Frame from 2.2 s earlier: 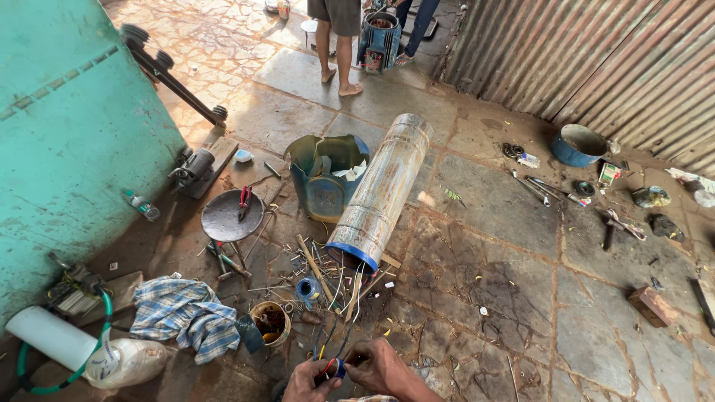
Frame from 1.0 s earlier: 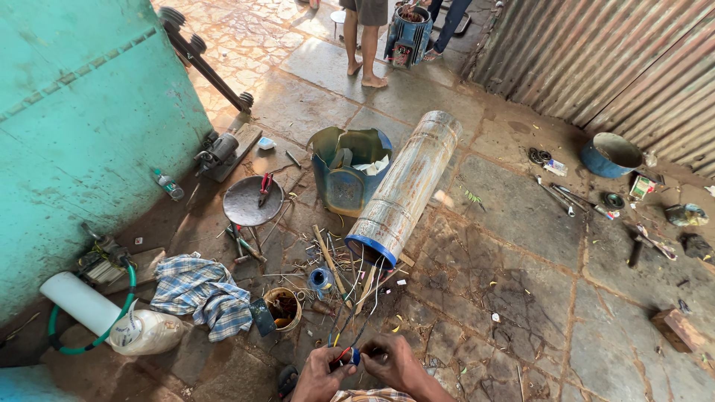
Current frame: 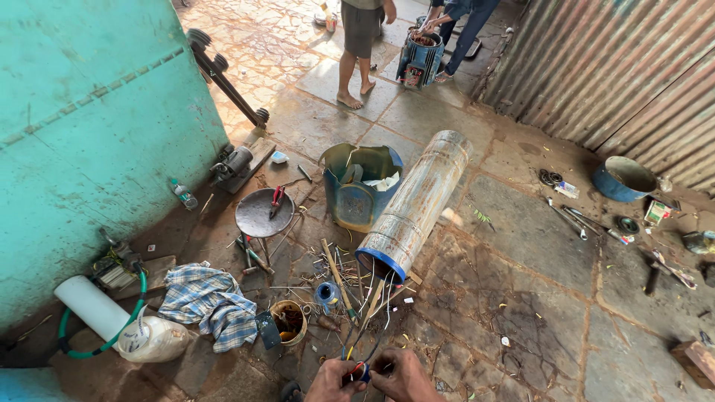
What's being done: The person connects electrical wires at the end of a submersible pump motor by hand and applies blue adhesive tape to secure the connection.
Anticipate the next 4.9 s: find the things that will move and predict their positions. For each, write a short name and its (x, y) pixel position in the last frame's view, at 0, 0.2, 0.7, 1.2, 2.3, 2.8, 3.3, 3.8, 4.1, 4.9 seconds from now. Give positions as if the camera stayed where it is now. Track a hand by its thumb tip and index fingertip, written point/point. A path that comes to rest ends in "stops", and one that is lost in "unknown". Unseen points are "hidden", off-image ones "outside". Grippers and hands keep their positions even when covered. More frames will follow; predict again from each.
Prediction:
blue adhesive tape roll: (364, 372) (362, 373) (361, 368) (363, 373) (370, 370) (377, 351) (361, 359) (377, 377) (375, 353) (387, 376)
bunch of pump motor wires: (357, 342) (358, 342) (357, 340) (357, 344) (360, 342) (360, 327) (353, 332) (358, 332) (365, 329) (367, 325)
left hand: (360, 385)/(361, 377) (357, 387)/(359, 376) (361, 377)/(350, 364) (359, 380)/(350, 366) (368, 379)/(363, 372) (358, 371)/(361, 363) (353, 367)/(351, 347) (360, 369)/(364, 362) (375, 377)/(374, 369) (377, 379)/(375, 364)
right hand: (373, 374)/(379, 372) (361, 384)/(373, 373) (372, 374)/(370, 363) (374, 373)/(371, 367) (377, 365)/(382, 361) (381, 355)/(378, 339) (365, 374)/(365, 347) (376, 363)/(362, 354) (378, 361)/(377, 344) (386, 398)/(388, 376)

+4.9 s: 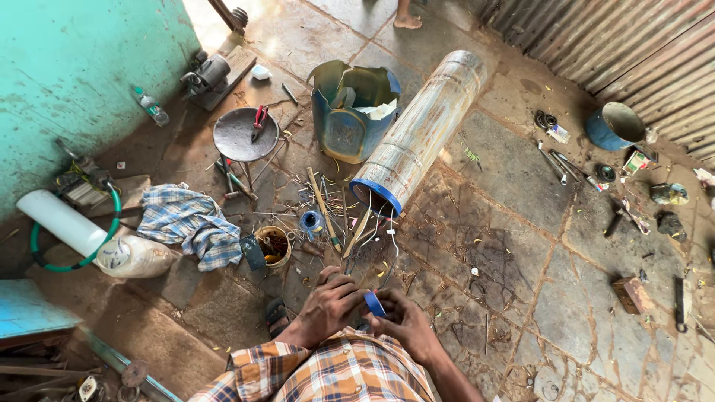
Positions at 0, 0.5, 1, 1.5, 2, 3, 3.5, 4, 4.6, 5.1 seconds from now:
blue adhesive tape roll: (374, 304) (378, 299) (374, 293) (372, 292) (377, 301) (379, 290) (371, 285) (373, 284) (362, 299) (365, 291)
bunch of pump motor wires: (360, 257) (365, 254) (362, 249) (363, 254) (364, 254) (363, 259) (353, 255) (349, 254) stops
left hand: (365, 306)/(365, 293) (364, 297)/(361, 303) (369, 292)/(374, 286) (368, 305)/(367, 301) (374, 304)/(373, 300) (376, 300)/(380, 301) (366, 294)/(372, 293) (363, 289)/(365, 293) (352, 298)/(356, 284) (349, 295)/(347, 296)
right hand: (373, 323)/(375, 304) (375, 312)/(374, 283) (371, 313)/(373, 284) (373, 290)/(374, 278) (371, 287)/(377, 283) (379, 295)/(380, 280) (373, 299)/(369, 278) (376, 290)/(372, 283) (372, 312)/(365, 294) (370, 311)/(361, 286)

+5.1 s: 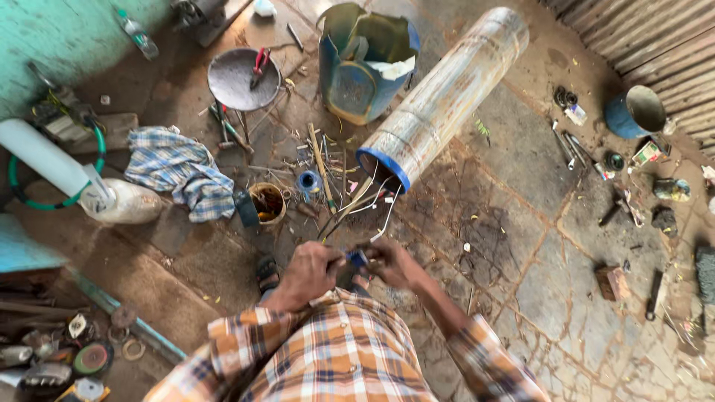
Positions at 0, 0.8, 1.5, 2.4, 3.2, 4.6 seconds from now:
blue adhesive tape roll: (357, 258) (356, 253) (357, 248) (356, 251) (353, 247) (353, 242)
left hand: (341, 261)/(339, 261) (346, 261)/(346, 260) (355, 259)/(348, 251) (350, 259)/(349, 257) (348, 252)/(349, 246) (338, 252)/(348, 243)
right hand: (361, 279)/(354, 252) (364, 261)/(354, 253) (351, 240)/(348, 229) (368, 256)/(362, 246) (351, 246)/(344, 230) (353, 236)/(350, 225)

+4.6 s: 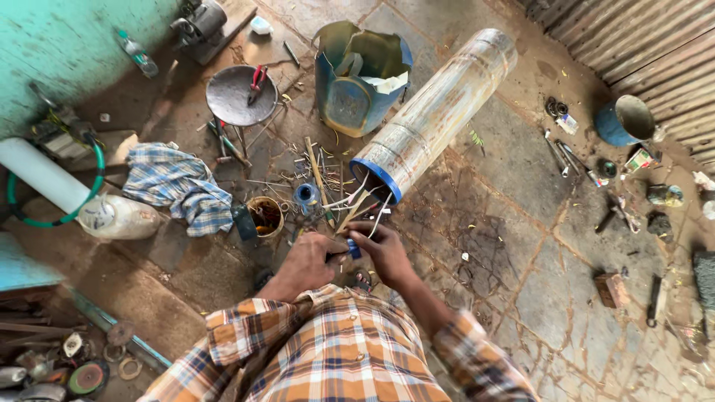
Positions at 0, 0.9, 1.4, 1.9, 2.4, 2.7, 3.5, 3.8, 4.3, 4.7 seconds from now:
blue adhesive tape roll: (353, 248) (350, 234) (355, 238) (355, 235) (357, 249) (352, 238) (347, 231) (368, 246) (374, 228) (532, 205)
bunch of pump motor wires: (338, 218) (336, 217) (334, 217) (334, 217) (333, 213) (335, 213) (335, 207) (337, 208) (344, 212) (352, 224)
left hand: (338, 259)/(348, 250) (347, 254)/(351, 248) (351, 254)/(348, 249) (353, 262)/(351, 252) (344, 240)/(342, 237) (342, 245)/(345, 244) (346, 245)/(347, 246) (352, 243)/(348, 242) (360, 244)/(364, 240) (358, 254)/(360, 244)
right hand: (353, 242)/(349, 232) (352, 241)/(352, 237) (357, 246)/(354, 235) (359, 232)/(358, 232) (361, 266)/(352, 238) (350, 232)/(350, 227) (347, 227)/(346, 218) (356, 262)/(356, 239) (372, 241)/(376, 227) (521, 193)/(517, 194)

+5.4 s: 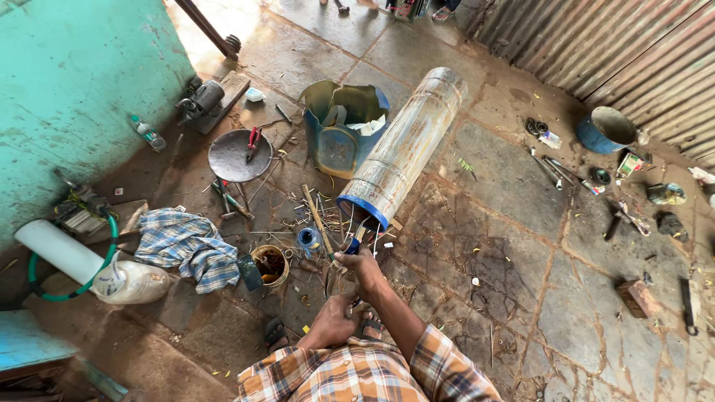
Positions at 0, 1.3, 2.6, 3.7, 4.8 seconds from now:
blue adhesive tape roll: (351, 248) (362, 273) (332, 293) (333, 281) (338, 294)
left hand: (365, 309)/(371, 293) (327, 300)/(326, 287) (327, 300)/(324, 284) (331, 299)/(332, 290) (324, 289)/(319, 292)
right hand: (337, 254)/(343, 249) (366, 294)/(358, 266) (340, 300)/(333, 294) (338, 296)/(353, 278) (333, 311)/(333, 284)

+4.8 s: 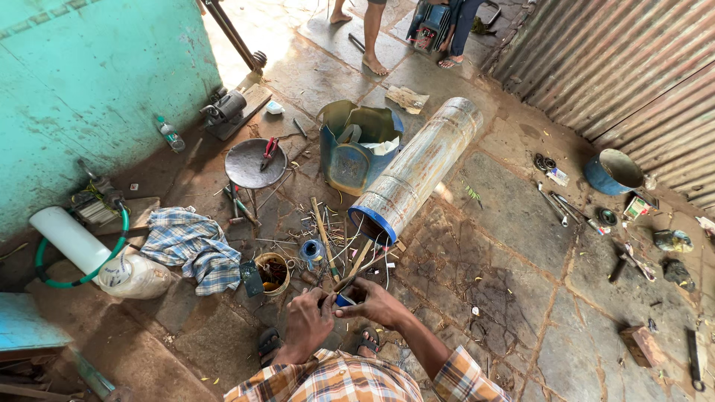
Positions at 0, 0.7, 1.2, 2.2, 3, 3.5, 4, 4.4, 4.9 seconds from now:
blue adhesive tape roll: (345, 300) (349, 281) (357, 305) (350, 292) (359, 302) (341, 287) (345, 286) (367, 299) (347, 290)
left hand: (330, 296)/(325, 299) (341, 308)/(341, 309) (341, 304)/(338, 302) (341, 299)/(339, 297) (344, 303)/(343, 307) (346, 302)/(350, 303) (351, 306)/(353, 307) (350, 301)/(351, 298) (346, 299)/(346, 302)
right hand: (339, 316)/(341, 291) (335, 291)/(338, 278) (351, 310)/(352, 298) (347, 312)/(342, 284) (363, 311)/(353, 293) (339, 277)/(334, 271) (351, 293)/(354, 291) (365, 303)/(363, 291) (351, 306)/(343, 280)

